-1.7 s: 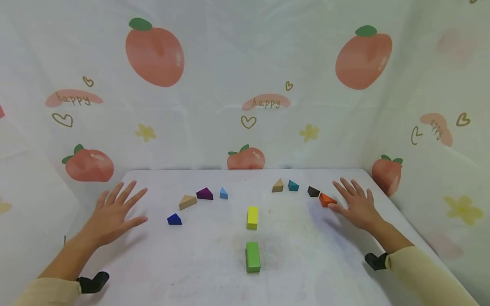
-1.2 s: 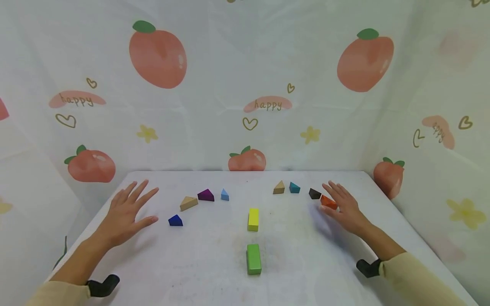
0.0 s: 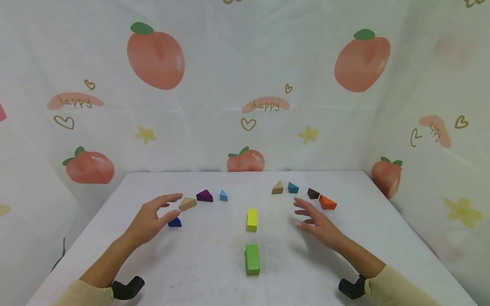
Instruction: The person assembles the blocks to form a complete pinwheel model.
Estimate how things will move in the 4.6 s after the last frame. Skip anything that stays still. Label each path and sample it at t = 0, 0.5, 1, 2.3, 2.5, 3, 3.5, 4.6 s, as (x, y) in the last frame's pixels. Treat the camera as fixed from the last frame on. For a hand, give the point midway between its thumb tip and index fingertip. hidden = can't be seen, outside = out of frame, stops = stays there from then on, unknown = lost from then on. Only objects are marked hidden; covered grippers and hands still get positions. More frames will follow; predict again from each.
green rectangular block: (252, 259) (252, 259) (252, 259) (252, 259) (252, 259) (252, 259) (252, 258) (255, 237)
left hand: (177, 204) (193, 211) (210, 209) (246, 215) stops
right hand: (293, 212) (282, 222) (272, 228) (253, 253) (252, 256) (252, 258) (251, 258) (255, 238)

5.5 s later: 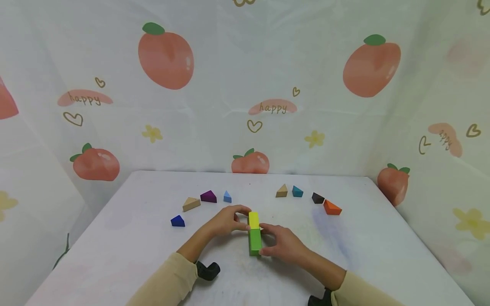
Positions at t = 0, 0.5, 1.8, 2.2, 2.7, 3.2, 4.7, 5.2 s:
left hand: (249, 221) (249, 221) (256, 235) stops

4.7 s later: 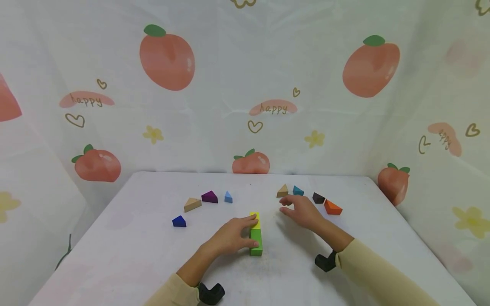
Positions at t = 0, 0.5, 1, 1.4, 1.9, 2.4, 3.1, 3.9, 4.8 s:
teal triangular block: (298, 190) (298, 190) (298, 190) (298, 190) (297, 190) (296, 190) (293, 183) (274, 186) (259, 204)
right hand: (278, 208) (284, 197) (290, 188) (293, 188) (294, 190) (294, 192) (291, 184) (272, 189) (257, 204)

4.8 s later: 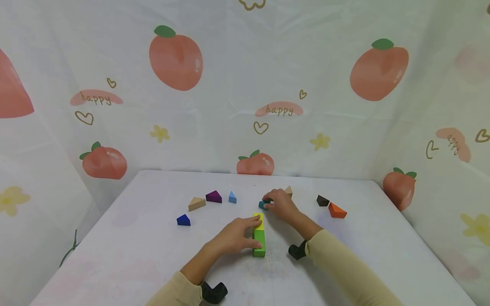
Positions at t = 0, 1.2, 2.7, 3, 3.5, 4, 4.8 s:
right hand: (261, 205) (260, 205) (256, 212) (256, 212) (256, 213) (264, 204) (283, 193)

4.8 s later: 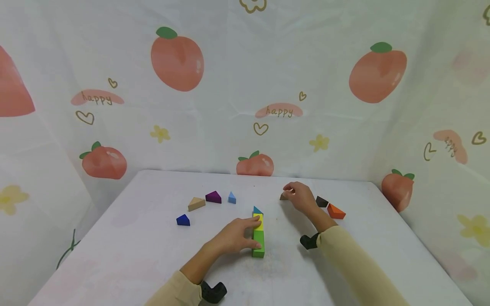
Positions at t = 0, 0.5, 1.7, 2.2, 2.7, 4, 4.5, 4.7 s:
natural wood triangular block: (285, 196) (285, 195) (282, 196) (277, 195) (270, 196) (264, 204) stops
right hand: (282, 193) (282, 194) (279, 196) (274, 195) (267, 198) (264, 205) (262, 208) (261, 209)

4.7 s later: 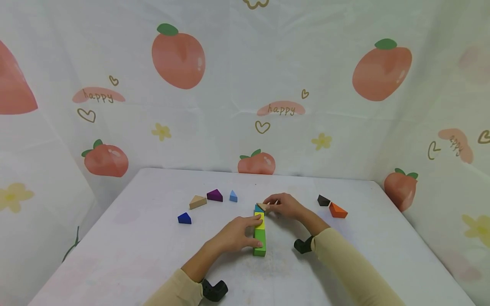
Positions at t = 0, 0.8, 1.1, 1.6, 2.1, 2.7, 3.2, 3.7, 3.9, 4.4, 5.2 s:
dark brown triangular block: (323, 201) (323, 201) (323, 201) (323, 201) (323, 201) (323, 201) (323, 201) (322, 199) (322, 199) (314, 195) (293, 189)
right hand: (263, 208) (263, 208) (263, 208) (271, 199) (282, 191) (311, 191) (316, 197) (318, 200) (318, 200) (311, 196) (288, 192)

